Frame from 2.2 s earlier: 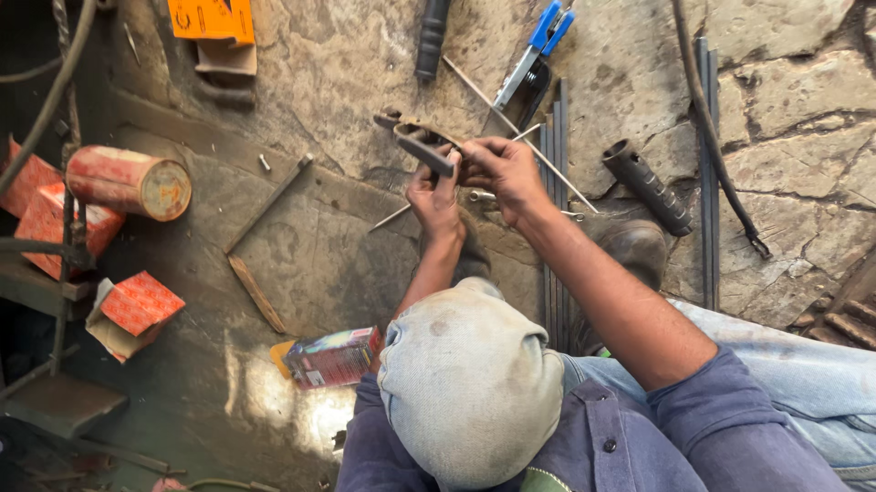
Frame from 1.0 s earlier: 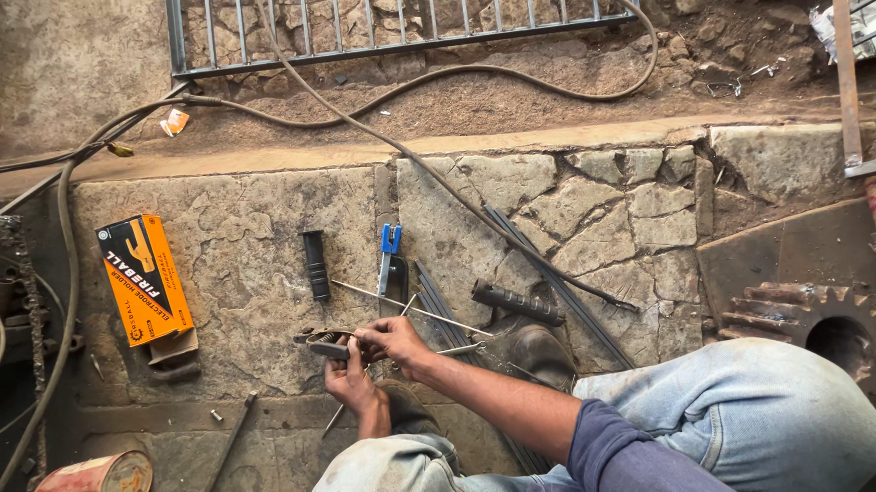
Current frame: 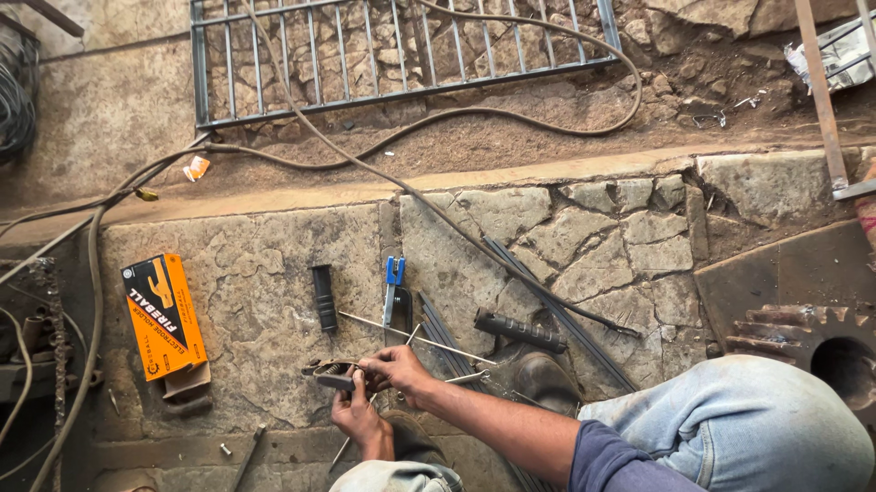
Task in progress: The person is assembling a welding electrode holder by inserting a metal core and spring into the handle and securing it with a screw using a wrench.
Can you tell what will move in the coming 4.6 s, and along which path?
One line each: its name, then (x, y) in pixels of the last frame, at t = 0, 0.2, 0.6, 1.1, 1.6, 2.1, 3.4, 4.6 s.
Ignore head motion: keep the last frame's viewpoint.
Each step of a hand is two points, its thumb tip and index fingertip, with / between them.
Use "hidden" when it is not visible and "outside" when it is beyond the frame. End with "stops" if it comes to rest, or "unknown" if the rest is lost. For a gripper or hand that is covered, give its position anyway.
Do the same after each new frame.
old worn metal electrode holder: (335, 373) (336, 373) (335, 372) (335, 366) (333, 367) (367, 351) (343, 346) (327, 368)
left hand: (356, 373)/(352, 368) (353, 371)/(351, 369) (353, 371)/(350, 369) (353, 364)/(349, 364) (351, 364)/(347, 360) (375, 347)/(370, 341) (351, 337)/(352, 341) (339, 362)/(339, 364)
right hand: (365, 363)/(363, 368) (363, 363)/(361, 366) (363, 363)/(361, 365) (363, 357)/(360, 361) (358, 352)/(357, 356) (380, 329)/(379, 336) (351, 331)/(348, 334) (348, 357)/(349, 358)

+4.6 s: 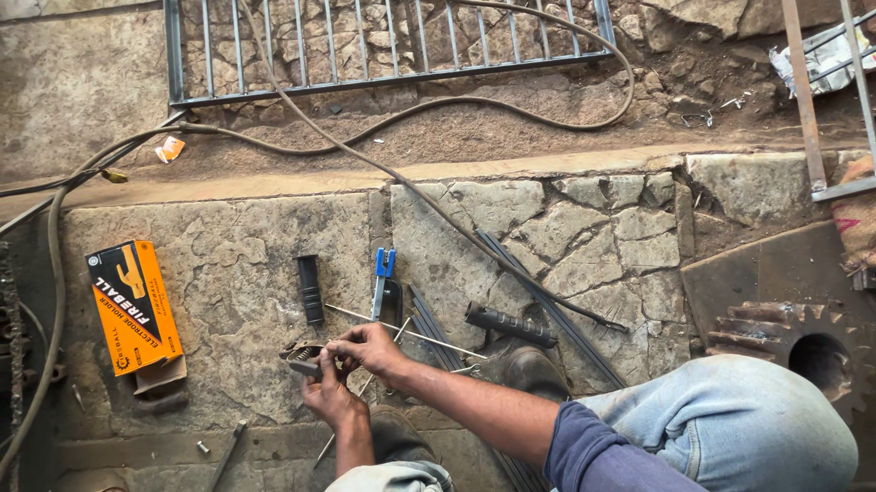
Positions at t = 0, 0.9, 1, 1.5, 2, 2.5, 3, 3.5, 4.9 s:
old worn metal electrode holder: (309, 358) (298, 356) (299, 354) (297, 353) (297, 349) (293, 344) (290, 371) (275, 379) (271, 373)
worn black handle sleeve: (511, 325) (511, 325) (511, 325) (511, 325) (511, 325) (511, 325) (511, 325) (511, 325) (421, 345)
left hand: (323, 352)/(323, 354) (325, 352)/(320, 345) (324, 350)/(321, 341) (325, 352)/(320, 351) (322, 348)/(321, 347) (324, 340)/(323, 338) (353, 346)/(352, 345) (355, 352)/(354, 344) (282, 364)/(302, 345)
right hand: (332, 347)/(333, 347) (332, 340)/(332, 343) (332, 340)/(332, 343) (333, 341)/(332, 342) (332, 339)/(331, 342) (333, 331)/(330, 335) (361, 336)/(361, 343) (362, 338)/(362, 343) (443, 362)/(427, 331)

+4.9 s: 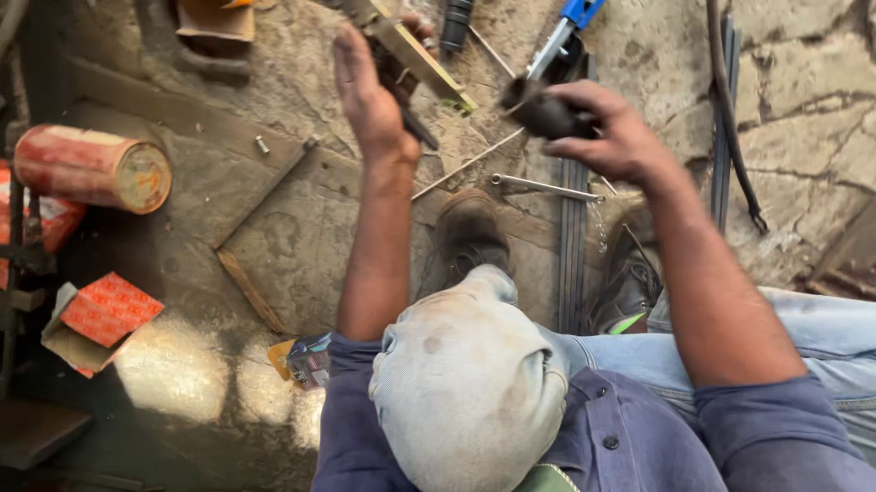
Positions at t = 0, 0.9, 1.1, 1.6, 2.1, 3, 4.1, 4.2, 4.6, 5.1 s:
old worn metal electrode holder: (408, 57) (369, 13) (313, 10) (180, 77) (92, 37) stops
worn black handle sleeve: (550, 115) (448, 92) (420, 105) (249, 163) (149, 143) stops
blue-jawed electrode holder: (561, 33) (561, 33) (561, 33) (561, 33) (561, 33) outside hidden outside outside outside
silver ring wrench: (545, 187) (545, 187) (545, 187) (545, 187) (545, 187) (545, 187) (545, 187) (545, 187) (545, 187) (514, 166)
left hand: (345, 40)/(381, 22) (398, 67)/(409, 47) (379, 79)/(379, 43) (198, 82)/(138, 81) (446, 84)/(441, 44) (496, 7)/outside outside outside outside outside
right hand: (551, 150)/(551, 95) (451, 124)/(456, 62) (426, 87)/(420, 46) (652, 14)/outside (743, 94)/(746, 65) (686, 205)/(692, 182) (810, 31)/(769, 60) (822, 32)/(777, 54) (872, 20)/(820, 13) (549, 204)/(540, 166)

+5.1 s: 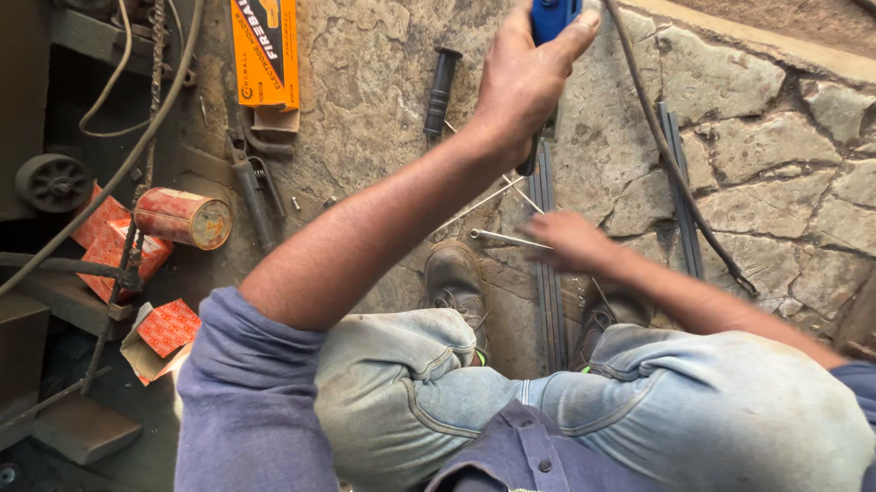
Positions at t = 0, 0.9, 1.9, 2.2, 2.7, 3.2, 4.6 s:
blue-jawed electrode holder: (553, 41) (544, 59) (575, 99) (557, 78) (559, 73) (577, 74) (508, 51)
silver ring wrench: (517, 241) (615, 182) (581, 178) (673, 158) (599, 172) (574, 175) (562, 149)
left hand: (594, 21)/(568, 25) outside/(549, 0) (541, 45)/(572, 62) (531, 31)/(543, 55) (538, 28)/(553, 35) (537, 33)/(564, 34) outside
right hand: (528, 260)/(518, 229) (619, 189)/(606, 192) (589, 181)/(578, 192) (650, 163)/(640, 152) (609, 189)/(594, 175) (583, 192)/(574, 186) (579, 173)/(568, 169)

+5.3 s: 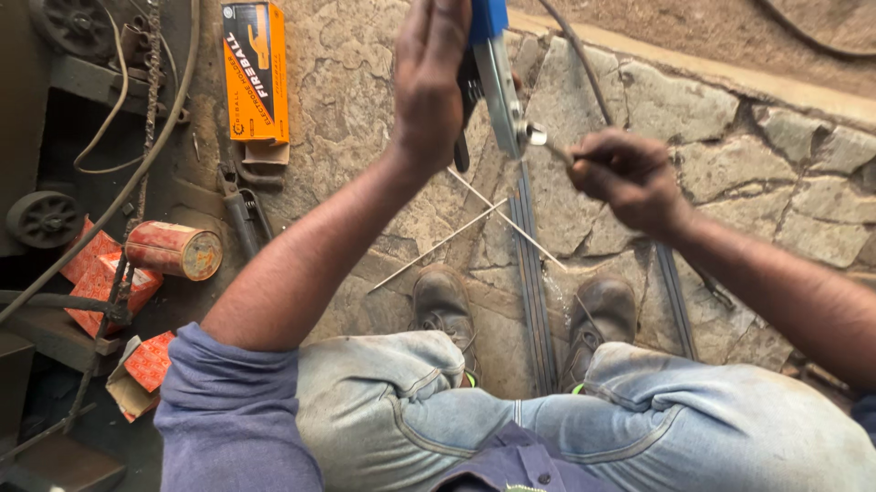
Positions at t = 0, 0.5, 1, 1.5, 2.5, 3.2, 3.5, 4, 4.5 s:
blue-jawed electrode holder: (493, 66) (469, 50) (534, 181) (488, 82) (574, 78) (578, 80) (583, 78) (594, 69) (586, 67)
silver ring wrench: (568, 159) (539, 156) (666, 97) (601, 174) (604, 234) stops
left hand: (443, 6)/outside outside/(467, 31) (559, 134)/(549, 184) (487, 40)/(490, 63) (578, 43)/(548, 38) (578, 48)/(546, 37) (586, 80)/(548, 7) (587, 110)/(555, 4) (578, 110)/(538, 16)
right hand: (583, 165)/(574, 163) (550, 173)/(543, 173) (578, 170)/(547, 174) (593, 172)/(598, 173) (601, 142)/(592, 140) (603, 120)/(598, 117) (610, 110)/(602, 106) (613, 102)/(610, 101) (613, 97)/(611, 85)

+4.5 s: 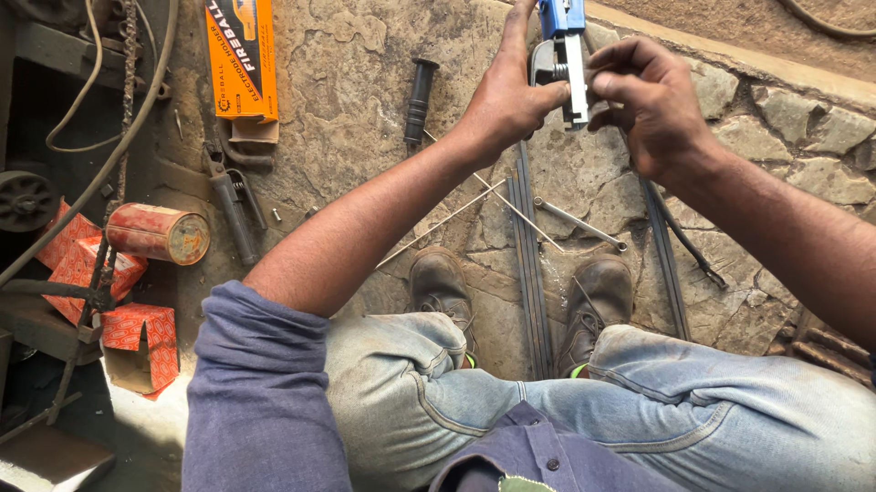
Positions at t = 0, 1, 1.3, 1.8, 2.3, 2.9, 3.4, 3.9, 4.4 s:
blue-jawed electrode holder: (569, 48) (564, 52) (566, 52) (559, 57) (552, 49) (572, 12) (572, 25) (546, 50) (551, 78)
left hand: (561, 92)/outside (568, 87)/outside (561, 92)/outside (565, 93)/outside (569, 89)/outside (599, 57)/outside (599, 67)/outside (552, 91)/outside (543, 93)/(533, 54)
right hand: (596, 79)/(593, 67) (586, 78)/(588, 64) (585, 82)/(589, 67) (582, 87)/(586, 71) (584, 77)/(583, 59) (590, 48)/(590, 31) (589, 56)/(584, 53) (565, 75)/(560, 83) (570, 81)/(566, 80)

